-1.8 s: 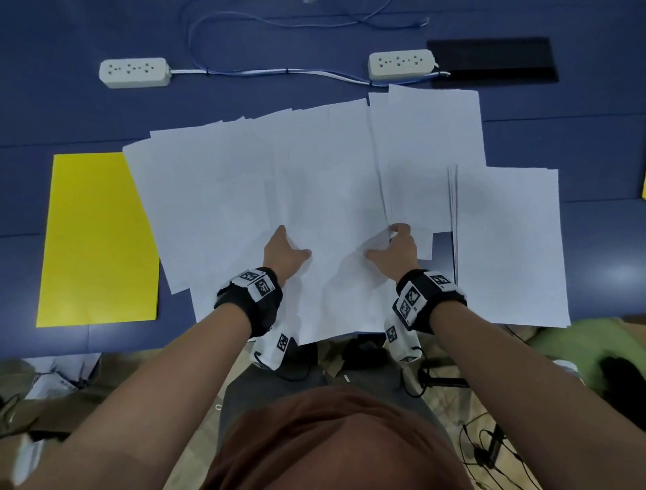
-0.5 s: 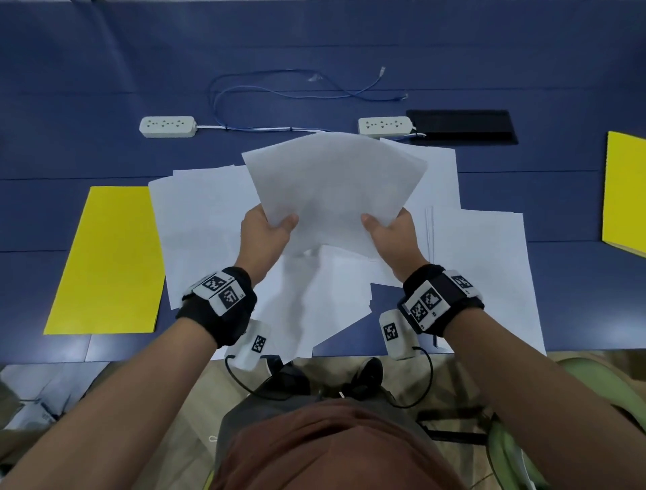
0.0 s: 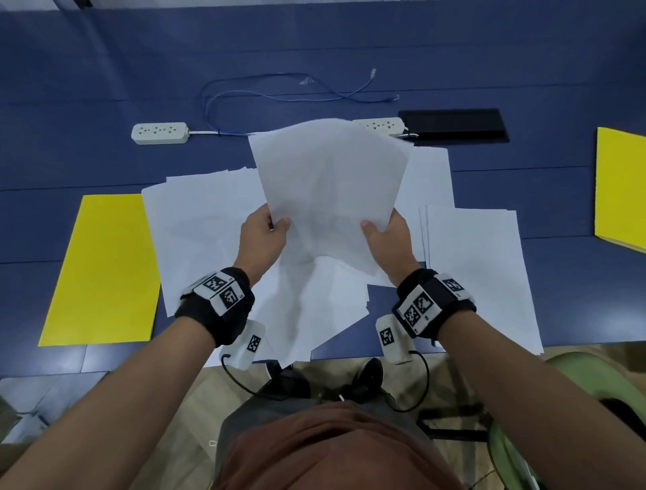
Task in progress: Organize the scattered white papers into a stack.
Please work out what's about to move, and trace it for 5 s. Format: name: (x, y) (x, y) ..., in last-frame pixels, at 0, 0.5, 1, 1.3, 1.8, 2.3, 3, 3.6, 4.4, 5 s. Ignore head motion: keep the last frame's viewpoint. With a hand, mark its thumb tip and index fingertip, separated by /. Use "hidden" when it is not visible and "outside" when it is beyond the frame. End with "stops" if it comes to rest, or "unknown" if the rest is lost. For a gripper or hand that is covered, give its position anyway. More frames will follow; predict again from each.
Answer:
bunch of white paper sheets: (328, 192) (333, 189) (407, 185) (454, 241) (479, 275) (475, 276) (482, 272) stops
bunch of white paper sheets: hidden hidden hidden hidden hidden hidden (304, 251) (274, 265) (294, 223) (321, 203)
left hand: (284, 220)/(292, 211) (287, 220)/(291, 218) (355, 203)/(347, 209) (412, 241)/(405, 238) (439, 273)/(438, 268) (432, 272)/(426, 261) (266, 270)/(263, 266) (237, 273)/(211, 269) (256, 228)/(252, 210) (280, 228)/(283, 211)
right hand: (368, 220)/(368, 206) (382, 221)/(378, 219) (458, 212)/(457, 210) (514, 253)/(511, 240) (534, 284)/(528, 270) (524, 285)/(531, 262) (370, 265)/(367, 251) (308, 275)/(322, 255) (323, 214)/(324, 206) (354, 216)/(356, 202)

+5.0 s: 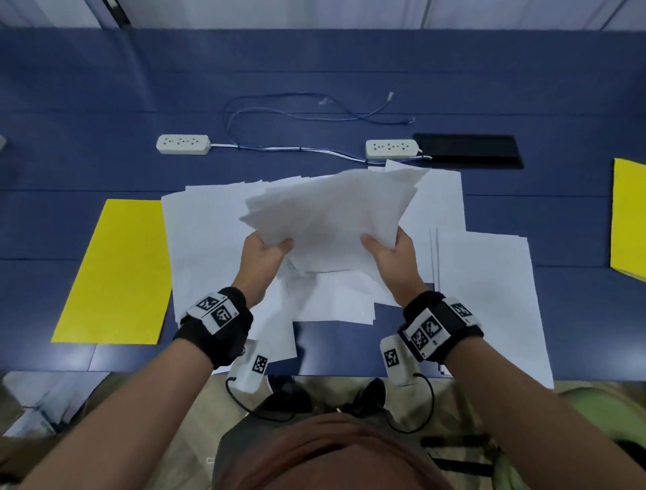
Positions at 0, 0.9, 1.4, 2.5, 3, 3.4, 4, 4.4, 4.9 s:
bunch of white paper sheets: (333, 220) (329, 211) (330, 214) (334, 204) (334, 206) (392, 211) (488, 278) (492, 296) (483, 302)
left hand: (292, 242)/(295, 226) (287, 237)/(290, 215) (293, 245)/(298, 224) (290, 233)/(298, 215) (292, 239)/(300, 219) (336, 221)/(332, 223) (434, 273)/(436, 274) (447, 291)/(448, 288) (452, 298)/(433, 276)
right hand: (365, 235)/(367, 221) (368, 218)/(376, 204) (366, 232)/(364, 218) (376, 233)/(373, 217) (380, 234)/(378, 220) (446, 232)/(450, 216) (547, 289)/(544, 274) (546, 303)/(538, 288) (523, 311)/(537, 297)

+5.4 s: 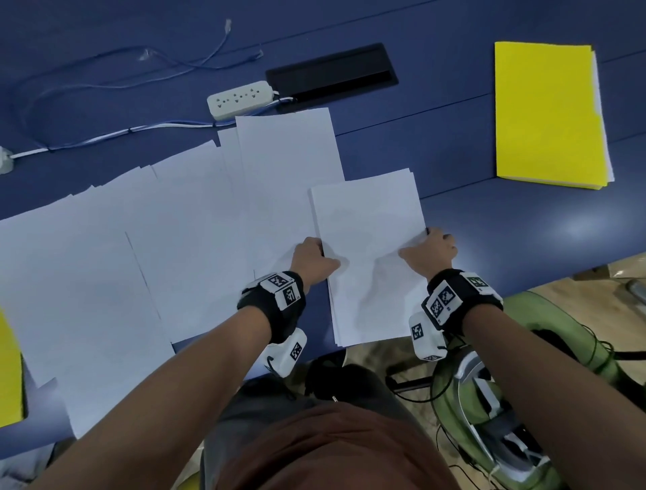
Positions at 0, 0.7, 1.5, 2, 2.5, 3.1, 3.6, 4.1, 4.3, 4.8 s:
bunch of white paper sheets: hidden (74, 311) (54, 314) (53, 328) (37, 314) outside (21, 273) (148, 319) (164, 320) outside
left hand: (342, 264)/(331, 254) (228, 256)/(225, 245) (57, 326)/(10, 334) (56, 325)/(42, 338) (30, 327)/(23, 321) outside outside (117, 305)/(123, 310) (139, 318)/(130, 308) outside
right hand: (410, 253)/(428, 236) (308, 241)/(310, 220) (140, 290)/(151, 272) (114, 304)/(132, 282) (117, 304)/(129, 286) (34, 276)/(88, 224) (105, 257)/(121, 244) (179, 286)/(198, 264) (194, 289)/(215, 267) (117, 204)/(119, 176)

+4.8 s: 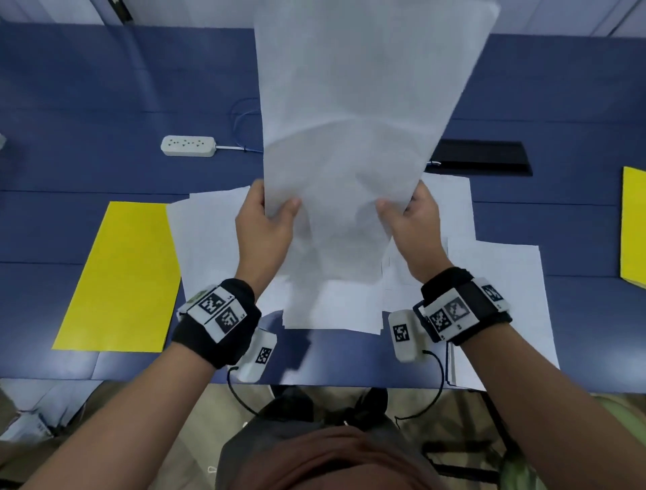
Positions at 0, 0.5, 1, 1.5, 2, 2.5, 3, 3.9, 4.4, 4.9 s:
bunch of white paper sheets: (343, 172) (342, 218) (346, 209) (348, 210) (361, 215) (474, 218) (512, 303) (503, 300) stops
left hand: (295, 200)/(287, 185) (304, 223)/(293, 213) (295, 215)/(297, 208) (300, 227)/(302, 217) (311, 248)/(318, 253) (409, 232)/(404, 236) (463, 295)/(456, 295) (431, 285)/(426, 279) (327, 261)/(327, 261) (238, 268)/(216, 260)
right hand: (380, 202)/(385, 184) (378, 223)/(384, 207) (389, 215)/(386, 206) (392, 234)/(387, 222) (406, 257)/(395, 256) (517, 261)/(513, 257) (567, 318)/(558, 309) (530, 306)/(534, 287) (411, 271)/(410, 257) (324, 266)/(326, 254)

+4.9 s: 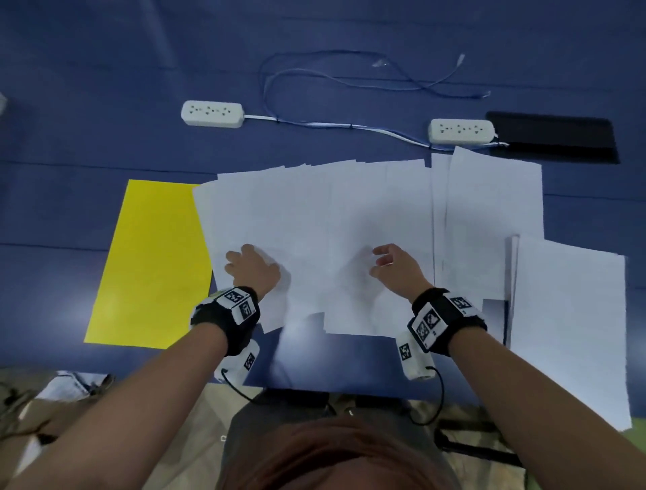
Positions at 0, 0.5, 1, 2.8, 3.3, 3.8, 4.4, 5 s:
bunch of white paper sheets: (278, 242) (278, 243) (285, 244) (280, 196) (340, 220) (401, 244) (411, 191) (406, 229)
left hand: (275, 265)/(251, 255) (267, 267)/(229, 254) (263, 261)/(242, 247) (249, 217)/(254, 203) unknown
right hand: (372, 268)/(373, 253) (349, 267)/(353, 253) (350, 269)/(352, 253) (352, 223)/(370, 204) unknown

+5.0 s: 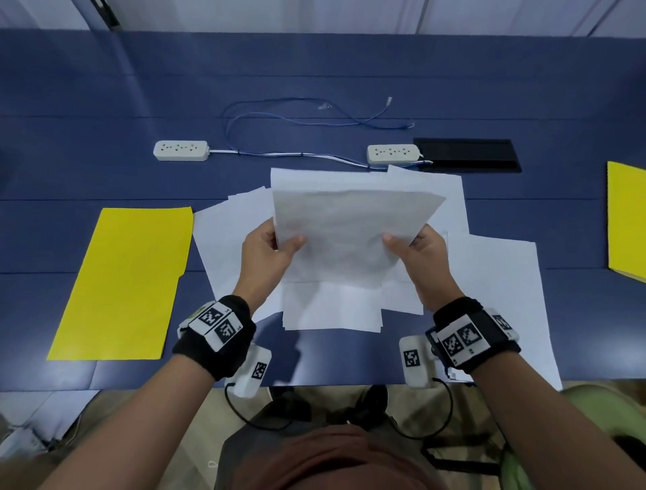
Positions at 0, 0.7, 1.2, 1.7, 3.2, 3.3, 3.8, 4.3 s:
bunch of white paper sheets: (345, 227) (359, 222) (367, 214) (371, 224) (520, 303) (516, 305) (506, 307) (497, 304)
left hand: (302, 236)/(299, 225) (319, 226)/(321, 224) (324, 221)/(320, 230) (327, 241)/(326, 251) (471, 289)/(472, 286) (466, 290)/(471, 290) (462, 298)/(460, 288) (425, 279)/(420, 270)
right hand: (387, 237)/(388, 225) (395, 225)/(396, 218) (405, 227)/(397, 227) (399, 251)/(392, 257) (580, 317)/(565, 304) (574, 318)/(560, 305) (557, 323)/(549, 303) (516, 303)/(514, 282)

